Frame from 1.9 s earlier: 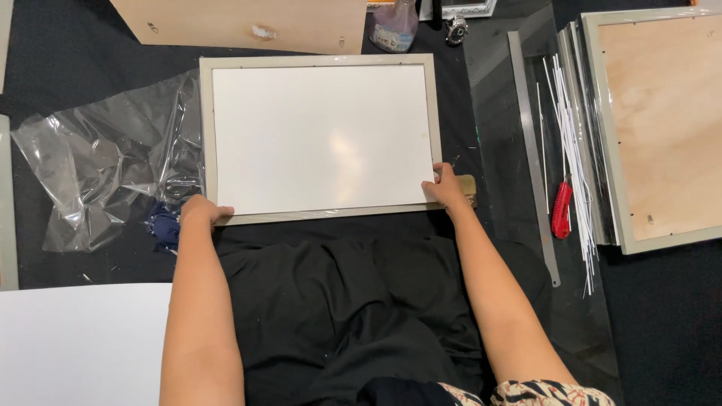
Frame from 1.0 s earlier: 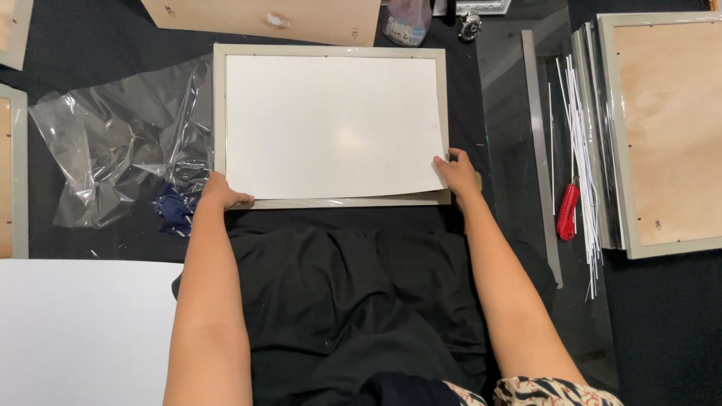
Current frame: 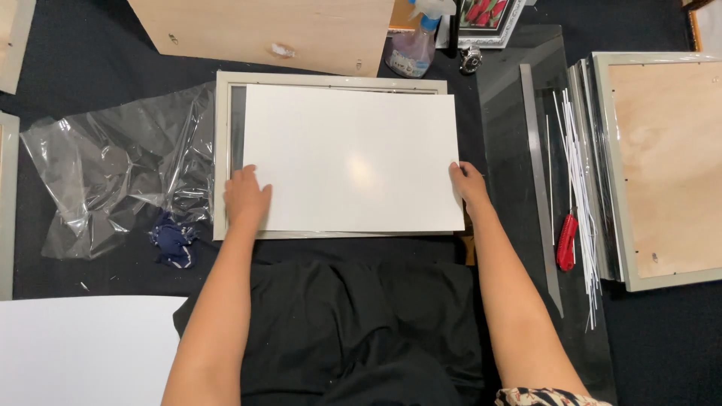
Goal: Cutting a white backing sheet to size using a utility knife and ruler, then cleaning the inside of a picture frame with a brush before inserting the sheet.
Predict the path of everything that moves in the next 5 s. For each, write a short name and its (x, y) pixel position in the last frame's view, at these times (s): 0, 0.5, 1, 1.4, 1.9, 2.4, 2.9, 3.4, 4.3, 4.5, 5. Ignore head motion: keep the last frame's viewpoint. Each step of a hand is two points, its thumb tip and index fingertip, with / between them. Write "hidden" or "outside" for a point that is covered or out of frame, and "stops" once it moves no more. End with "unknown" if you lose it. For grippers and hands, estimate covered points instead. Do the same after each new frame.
white backing sheet: (353, 160) (343, 164) (325, 174) (293, 151) (330, 171) (331, 165) (318, 188) (361, 190) (138, 169) (139, 164) (123, 171)
wooden brush with red-tipped handle: (466, 237) (466, 237) (466, 237) (466, 237) (466, 237) (466, 237) (466, 237) (466, 237) (501, 209) (503, 211) (459, 206)
left hand: (267, 187)/(252, 170) (329, 202)/(332, 209) (346, 226)/(324, 218) (272, 224)/(281, 215) (245, 255)/(232, 238) (277, 205)/(289, 209) (280, 188)/(308, 186) (316, 184)/(321, 184) (117, 203)/(140, 182) (108, 212)/(131, 189) (104, 216)/(122, 192)
right hand: (451, 161)/(455, 164) (456, 175)/(460, 161) (379, 101)/(386, 97) (389, 90)/(388, 85) (410, 78)/(407, 72) (392, 114)/(387, 113) (379, 158)/(384, 154) (412, 184)/(416, 180) (511, 230)/(520, 212) (521, 228)/(523, 208) (489, 203)/(497, 200)

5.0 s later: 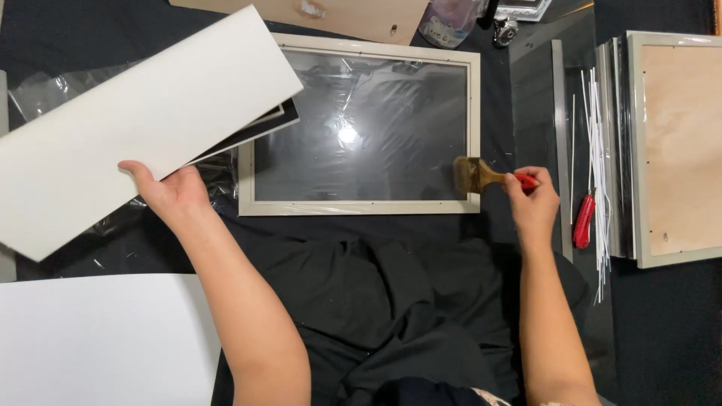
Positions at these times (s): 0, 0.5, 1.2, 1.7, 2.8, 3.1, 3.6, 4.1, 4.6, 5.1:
white backing sheet: (138, 122) (120, 122) (137, 112) (135, 107) (152, 104) (140, 113) (169, 130) (204, 134) (215, 141) (224, 135)
wooden brush with red-tipped handle: (490, 176) (319, 167) (244, 94) (280, 38) (348, 94) (465, 97) (421, 137) (427, 186) (500, 207) (486, 213)
left hand: (120, 167)/(135, 145) (135, 139)/(156, 129) (145, 135)/(166, 121) (142, 137)/(164, 123) (162, 125)/(182, 116) (159, 128)/(180, 120) (190, 137)/(209, 133) (219, 144)/(240, 143) (239, 147)/(255, 149) (247, 141)/(260, 145)
right hand: (510, 179)/(517, 176) (333, 160)/(336, 156) (268, 118)/(269, 108) (300, 85)/(300, 68) (354, 115)/(356, 107) (458, 113)/(464, 109) (416, 142)/(418, 138) (414, 178)/(415, 174) (479, 194)/(481, 190) (467, 203)/(469, 196)

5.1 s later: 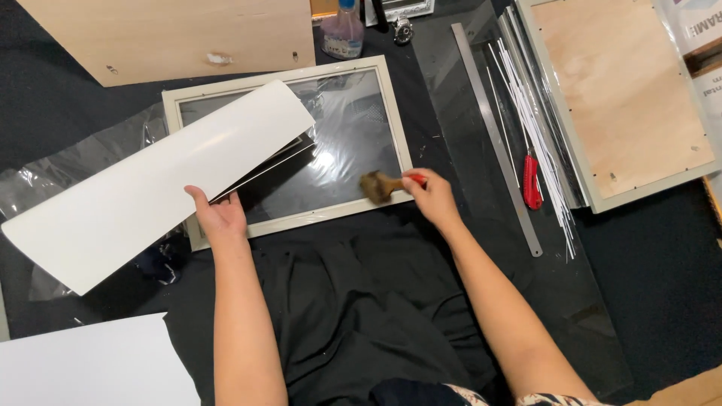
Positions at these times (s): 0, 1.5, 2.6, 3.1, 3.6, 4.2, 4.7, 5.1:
white backing sheet: (164, 180) (272, 155) (282, 153) (263, 148) (267, 140) (271, 147) (285, 155) (297, 162)
wooden brush with red-tipped handle: (390, 185) (406, 164) stops
left hand: (183, 180)/(204, 181) (259, 169)/(261, 165) (268, 163)/(274, 161) (270, 160)/(262, 154) (267, 159)/(245, 151) (275, 157)/(249, 158) (278, 155)/(259, 159) (288, 159)/(271, 164)
right hand: (403, 183)/(403, 176) (325, 170)/(327, 127) (328, 177)/(332, 142) (314, 185)/(304, 172) (328, 169)/(327, 154) (330, 170)/(328, 158) (334, 173)/(331, 161) (342, 179)/(342, 168)

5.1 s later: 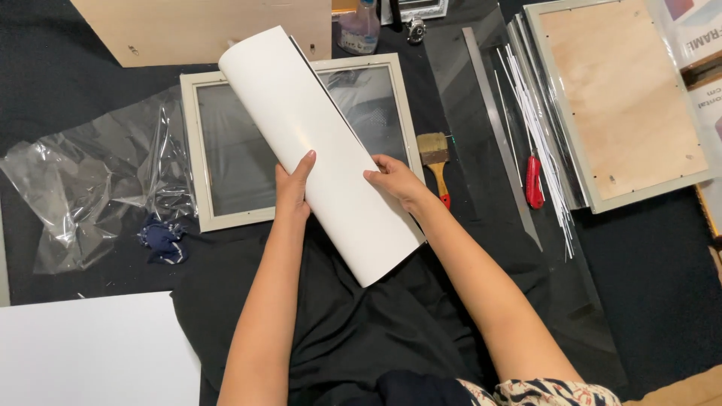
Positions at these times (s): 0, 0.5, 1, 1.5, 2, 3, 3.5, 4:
white backing sheet: (322, 155) (308, 154) (260, 148) (305, 134) (331, 134) (336, 150) (312, 144) (306, 141)
left hand: (315, 151)/(296, 155) (291, 168)/(287, 166) (252, 161)/(254, 174) (202, 177)/(204, 186) (253, 178)/(236, 167) (234, 190)/(211, 182) (207, 202)/(199, 183) (206, 212)/(193, 198)
right hand: (365, 175)/(364, 164) (368, 167)/(371, 152) (385, 201)/(387, 186) (424, 144)/(431, 135) (422, 142)/(433, 135) (430, 158)/(441, 146) (411, 154)/(418, 141) (407, 163)/(413, 151)

